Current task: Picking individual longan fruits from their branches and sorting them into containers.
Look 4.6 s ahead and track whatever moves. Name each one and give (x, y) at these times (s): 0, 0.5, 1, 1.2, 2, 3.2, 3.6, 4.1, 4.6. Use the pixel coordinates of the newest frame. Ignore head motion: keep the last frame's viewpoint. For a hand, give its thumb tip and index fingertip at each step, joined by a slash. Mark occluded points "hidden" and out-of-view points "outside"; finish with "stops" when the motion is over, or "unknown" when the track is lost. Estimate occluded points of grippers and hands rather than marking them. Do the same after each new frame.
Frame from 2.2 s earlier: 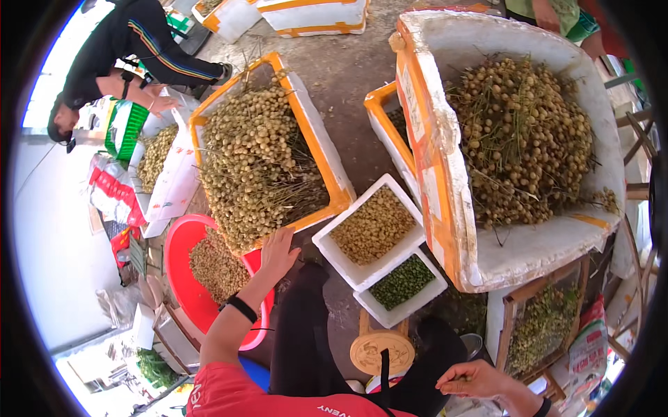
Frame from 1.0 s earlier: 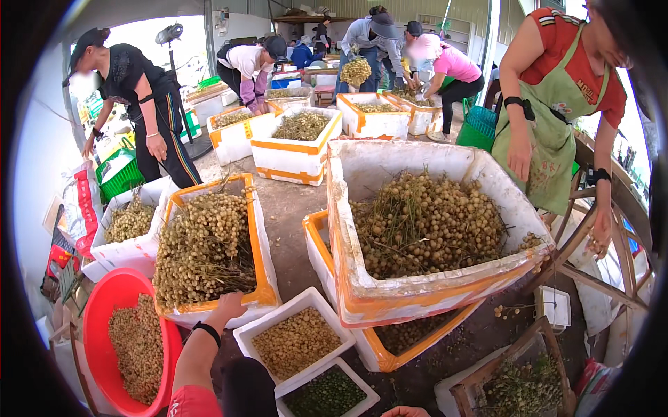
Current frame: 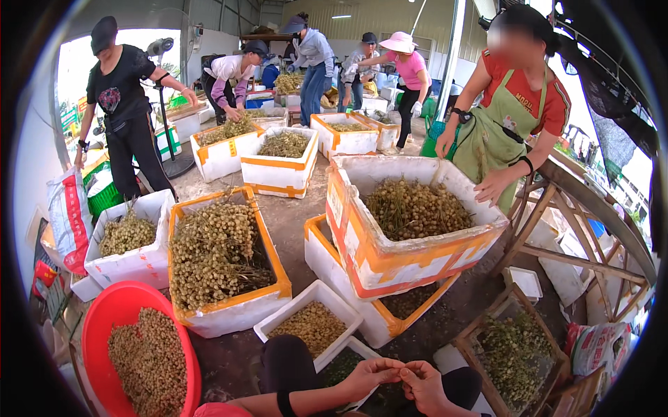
small white foam box of yellow longans: (308, 326) (308, 326) (308, 326) (308, 326) (308, 326) (308, 326) (308, 326) (298, 329) (292, 326)
handful of loose longans: (401, 372) (396, 382) (385, 380) (394, 387) (397, 389) (327, 369) (245, 354) (214, 337) (192, 323)
left hand: (396, 371)/(403, 368) (387, 375)/(391, 371) (384, 369)/(395, 369) (390, 371)/(404, 368) (395, 375)/(406, 376) (323, 369)/(326, 360) (237, 342)/(242, 341) (177, 320)/(182, 320) (201, 317)/(202, 315)
right hand: (408, 369)/(405, 370) (394, 381)/(401, 381) (400, 375)/(385, 368) (439, 366)/(422, 355) (411, 382)/(409, 380) (350, 354)/(354, 355) (384, 399)/(384, 393) (318, 313)/(313, 312) (280, 301)/(271, 291)

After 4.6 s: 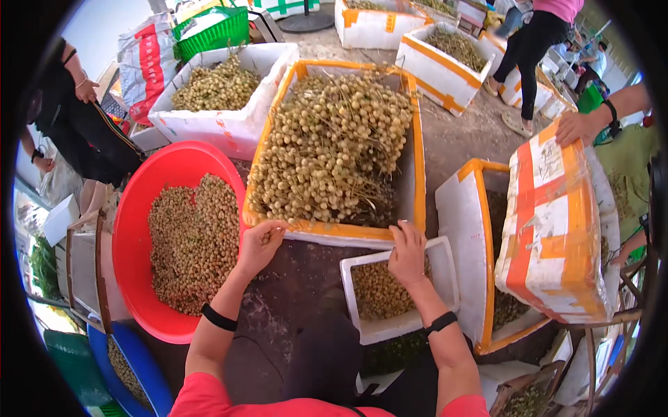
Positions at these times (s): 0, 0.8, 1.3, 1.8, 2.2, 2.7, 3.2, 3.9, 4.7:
small white foam box of yellow longans: (397, 289) (406, 283) (415, 283) (402, 285) (401, 285) (397, 284) (380, 293) (379, 342) (571, 295)
handful of loose longans: (266, 237) (382, 239) hidden hidden hidden hidden hidden hidden hidden
left hand: (284, 233)/(286, 228) (379, 222)/(389, 226) (515, 240)/(499, 244) (366, 249)/(373, 233) (357, 282)/(351, 268) (337, 280)/(336, 254) (323, 285)/(321, 256) (291, 370)/(278, 327) (397, 246)/(387, 218)
right hand: (399, 247)/(397, 230) (422, 324)/(427, 323) (439, 340)/(440, 339) (388, 335)/(385, 327) (384, 334)/(383, 329) (373, 337)/(376, 334) (361, 348)/(364, 345) (374, 412)/(376, 408) (558, 322)/(566, 319)

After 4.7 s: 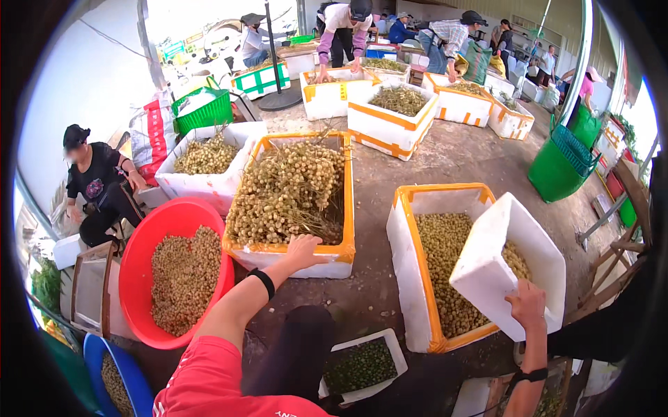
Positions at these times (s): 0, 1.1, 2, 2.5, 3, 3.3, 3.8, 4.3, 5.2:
small white foam box of yellow longans: (509, 267) (523, 277) (483, 257) (416, 205) (414, 206) (414, 205) (411, 206) (413, 213) (427, 253)
left hand: (326, 259)/(318, 240) (294, 308)/(287, 297) (420, 252)/(431, 273) (362, 229)/(372, 236) (395, 216)/(366, 199) (393, 215)/(365, 196) (379, 232)/(363, 205) (393, 250)/(363, 227) (410, 249)/(364, 248)
right hand: (509, 300)/(518, 294) (498, 297)/(507, 288) (479, 287)/(484, 277) (421, 231)/(418, 224) (413, 344)/(412, 332) (407, 400)/(412, 394) (420, 315)/(428, 309) (433, 238)/(427, 255) (460, 292)/(455, 281)

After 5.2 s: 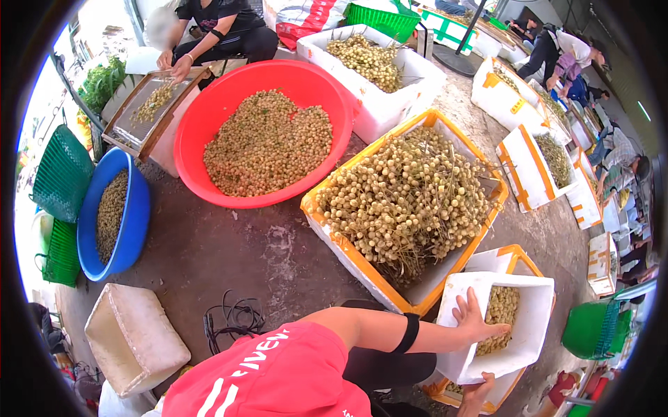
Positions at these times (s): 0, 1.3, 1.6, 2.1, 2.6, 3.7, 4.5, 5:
small white foam box of yellow longans: (495, 323) (222, 280) (247, 284) (257, 273) stops
left hand: (504, 328)/(473, 289) (174, 271)/(181, 240) (209, 267)/(215, 239) (233, 303)/(240, 292) (270, 304)/(272, 301) (343, 335)/(344, 319) (400, 317)/(403, 313) (472, 386)/(476, 385)
right hand: (488, 374)/(490, 361) (291, 318)/(278, 310) (369, 399)/(374, 389) outside outside outside (424, 395)/(432, 397) (418, 409)/(417, 411)

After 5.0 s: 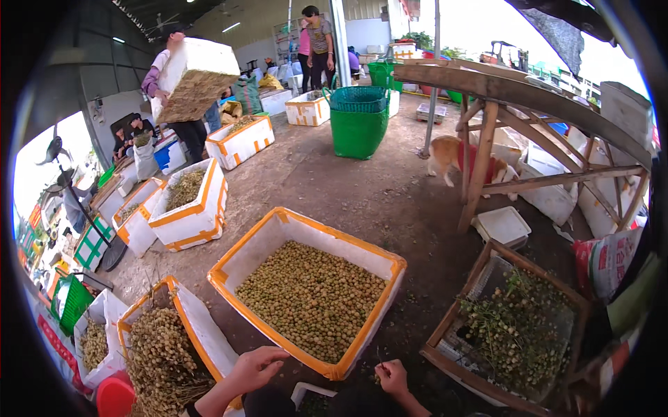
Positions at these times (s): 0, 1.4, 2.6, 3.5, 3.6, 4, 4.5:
small white foam box of green longans: (315, 402) (315, 402) (315, 402) outside outside outside outside
longan sprig with green fruit: (378, 373) outside outside hidden hidden hidden hidden
left hand: (280, 367)/(284, 357) (396, 411)/(399, 404) outside outside/(206, 413) (199, 416)/(198, 412) (225, 416)/(225, 413) outside
right hand: (377, 369)/(381, 368) (459, 404)/(455, 403) outside (352, 405)/(356, 404) (350, 405)/(356, 400) (349, 409)/(352, 396) (367, 403)/(370, 401)

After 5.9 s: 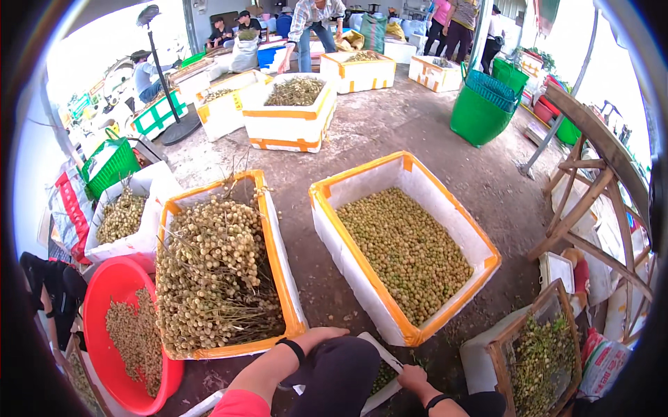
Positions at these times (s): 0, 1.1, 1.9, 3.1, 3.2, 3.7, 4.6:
small white foam box of green longans: (378, 373) (397, 375) (370, 386) (428, 370) (428, 377) stops
longan sprig with green fruit: hidden hidden hidden (496, 410) (516, 400) (481, 403) (475, 381)
left hand: (351, 347)/(350, 333) (375, 359)/(386, 350) (360, 369)/(384, 344) (453, 355)/(453, 339) (484, 361)/(480, 354) (477, 400)/(484, 387) (430, 359)/(440, 354)
right hand: (402, 376)/(404, 373) (407, 407)/(415, 399) (403, 416)/(410, 409) (495, 415)/(494, 408) (520, 399)/(523, 390) (487, 397)/(492, 395) (485, 372)/(490, 370)

